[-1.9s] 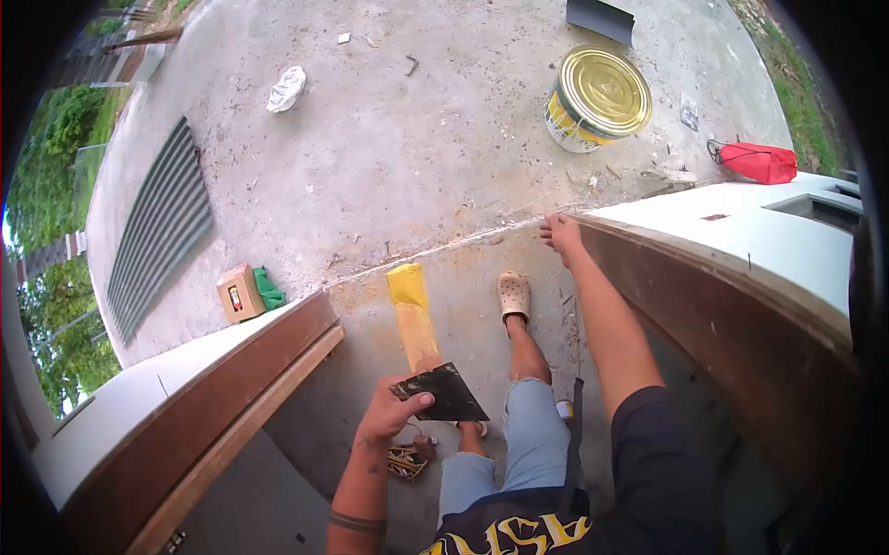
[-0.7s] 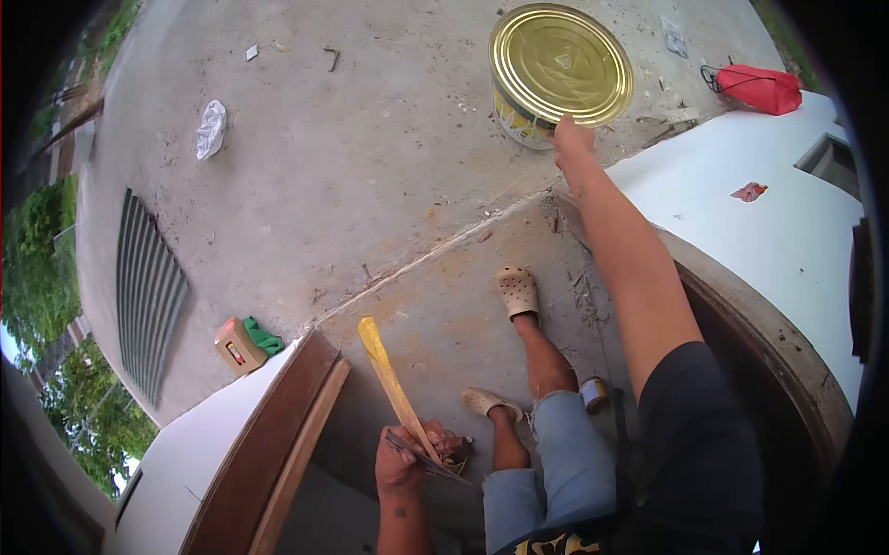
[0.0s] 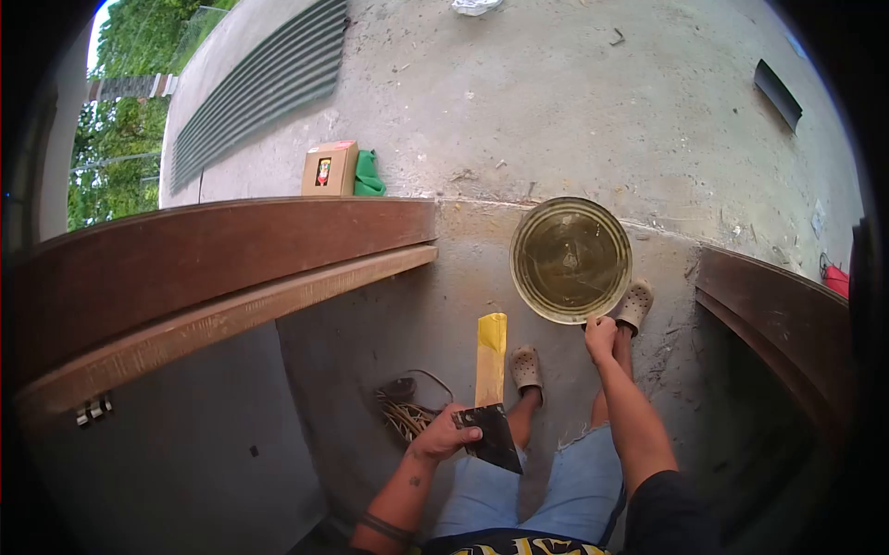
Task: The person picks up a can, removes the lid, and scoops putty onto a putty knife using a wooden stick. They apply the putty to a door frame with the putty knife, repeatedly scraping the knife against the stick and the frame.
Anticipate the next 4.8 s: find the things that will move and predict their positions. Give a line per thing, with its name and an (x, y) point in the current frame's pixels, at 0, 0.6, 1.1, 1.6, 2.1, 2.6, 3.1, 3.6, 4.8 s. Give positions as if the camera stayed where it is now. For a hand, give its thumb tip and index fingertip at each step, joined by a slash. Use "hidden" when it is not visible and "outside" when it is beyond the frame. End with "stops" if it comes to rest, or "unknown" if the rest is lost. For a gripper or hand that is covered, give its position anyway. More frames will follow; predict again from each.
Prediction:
large can with gold lid: (571, 261) (591, 310) (589, 333) (601, 439) stops
dark metal putty knife: (490, 436) (447, 455) (482, 457) outside outside outside outside hidden outside
wooden stick with yellow putty: (490, 364) (449, 394) (492, 393) (569, 519) outside outside outside hidden outside
left hand: (476, 434)/(492, 422) (435, 452)/(449, 442) (475, 457)/(483, 446) outside outside outside unknown
right hand: (591, 315)/(593, 330) (575, 362)/(567, 369) (558, 383)/(547, 386) (559, 548)/(542, 510) outside outside unknown

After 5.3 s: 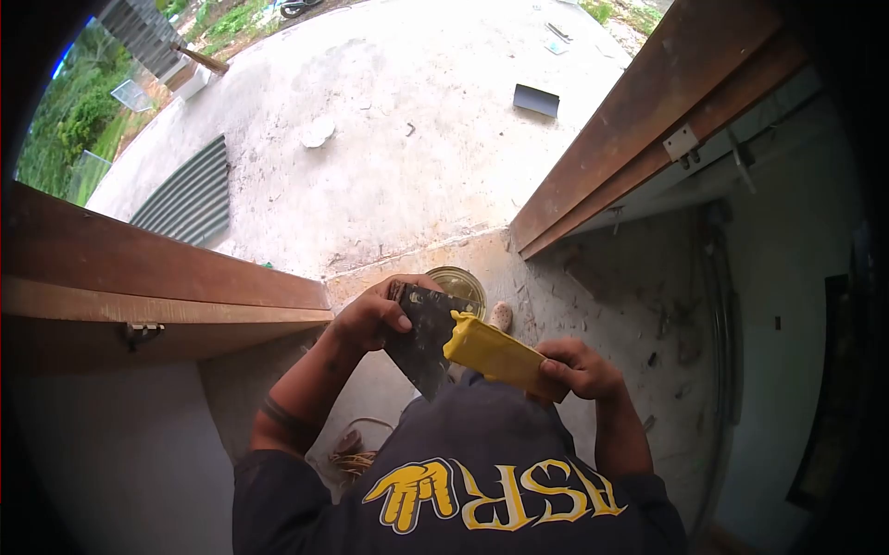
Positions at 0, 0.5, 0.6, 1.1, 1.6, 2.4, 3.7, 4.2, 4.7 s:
dark metal putty knife: (424, 333) (410, 303) (406, 293) (423, 299) (416, 305) (459, 326) (400, 353) (439, 325) (748, 55)
wooden stick with yellow putty: (503, 358) (514, 323) (509, 309) (504, 299) (504, 308) (499, 294) (518, 340) (559, 314) (655, 274)
left hand: (396, 329)/(440, 299) (381, 301)/(411, 265) (393, 300)/(406, 264) (427, 335)/(440, 315) (404, 326)/(408, 291) (451, 363)/(474, 346) (374, 357)/(402, 312) (415, 322)/(435, 300) (747, 48)/(744, 38)
right hand: (545, 366)/(529, 378) (543, 336)/(522, 345) (535, 324)/(513, 333) (524, 312)/(502, 324) (530, 328)/(521, 339) (518, 305)/(497, 314) (532, 332)/(526, 331) (568, 336)/(550, 331) (659, 294)/(642, 281)

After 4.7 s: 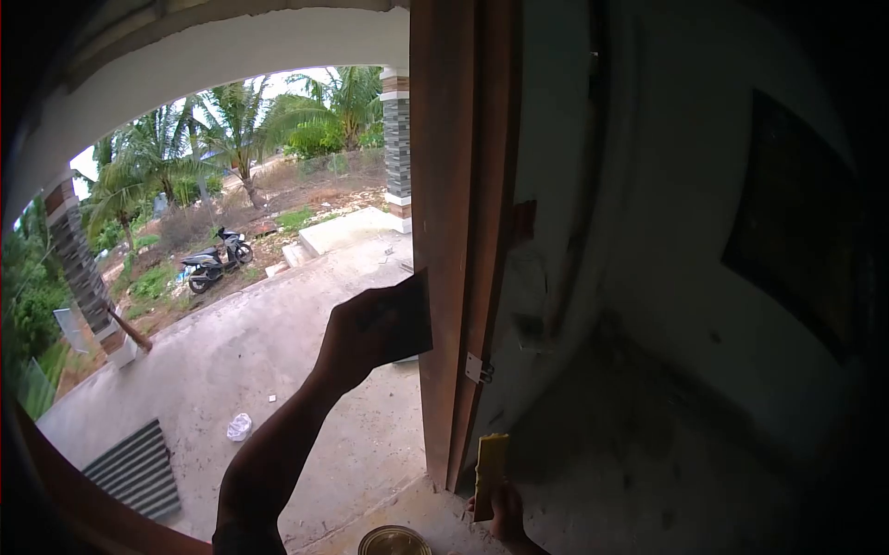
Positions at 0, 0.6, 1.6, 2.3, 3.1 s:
dark metal putty knife: (403, 318) (464, 126) hidden (516, 195) (457, 416)
wooden stick with yellow putty: (489, 476) (538, 464) (569, 465) (560, 478) (563, 488)
left hand: (394, 318)/(401, 300) (483, 119)/(476, 110) outside (483, 218)/(515, 196) (454, 417)/(475, 405)
right hand: (496, 489)/(485, 485) (542, 482)/(532, 483) (567, 489)/(557, 491) (562, 493)/(551, 498) (568, 499)/(554, 499)

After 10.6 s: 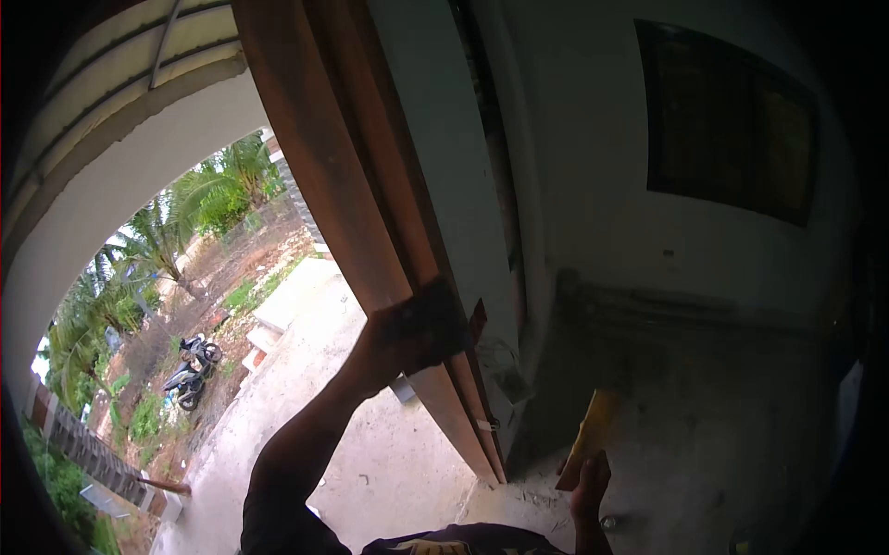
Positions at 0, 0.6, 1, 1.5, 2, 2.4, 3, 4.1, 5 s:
dark metal putty knife: (433, 323) (424, 234) (421, 274) (434, 268) (441, 285) (456, 328) (417, 203) (367, 77) hidden
wooden stick with yellow putty: (586, 440) (531, 444) (551, 464) (541, 473) (559, 477) (568, 473) (573, 468) (570, 469) hidden
left hand: (435, 331)/(441, 305) (422, 257)/(416, 219) (426, 313)/(418, 268) (433, 303)/(429, 251) (423, 307)/(435, 279) (452, 348)/(460, 318) (411, 235)/(420, 205) (366, 108)/(380, 60) unknown
right hand: (594, 456)/(581, 453) (537, 456)/(525, 459) (555, 480)/(546, 480) (543, 490)/(535, 488) (562, 494)/(553, 491) (572, 488)/(559, 489) (574, 490)/(564, 490) (574, 485)/(565, 482) unknown

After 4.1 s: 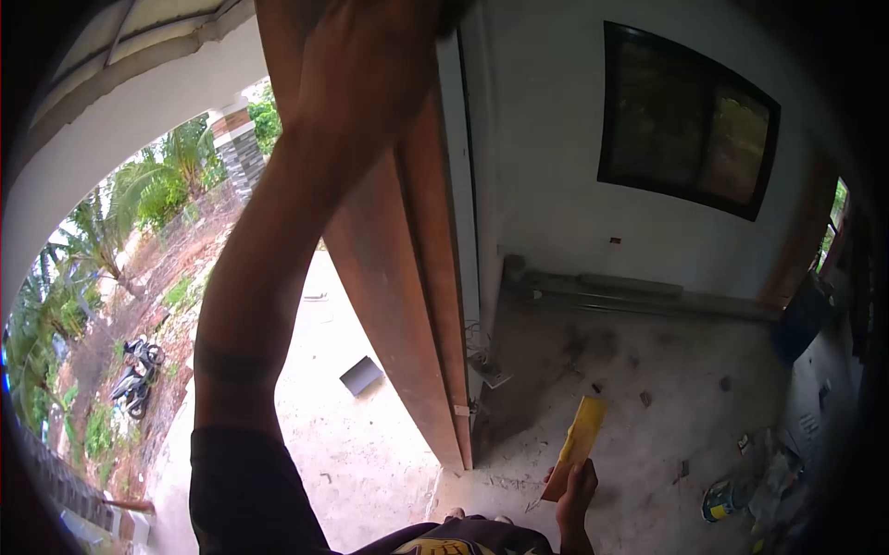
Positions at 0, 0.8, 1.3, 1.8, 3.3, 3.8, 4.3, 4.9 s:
dark metal putty knife: (451, 17) hidden hidden hidden (312, 169) (365, 329) (398, 406) (423, 390)
wooden stick with yellow putty: (574, 448) hidden hidden (587, 418) (535, 425) (533, 407) (531, 389) (486, 407)

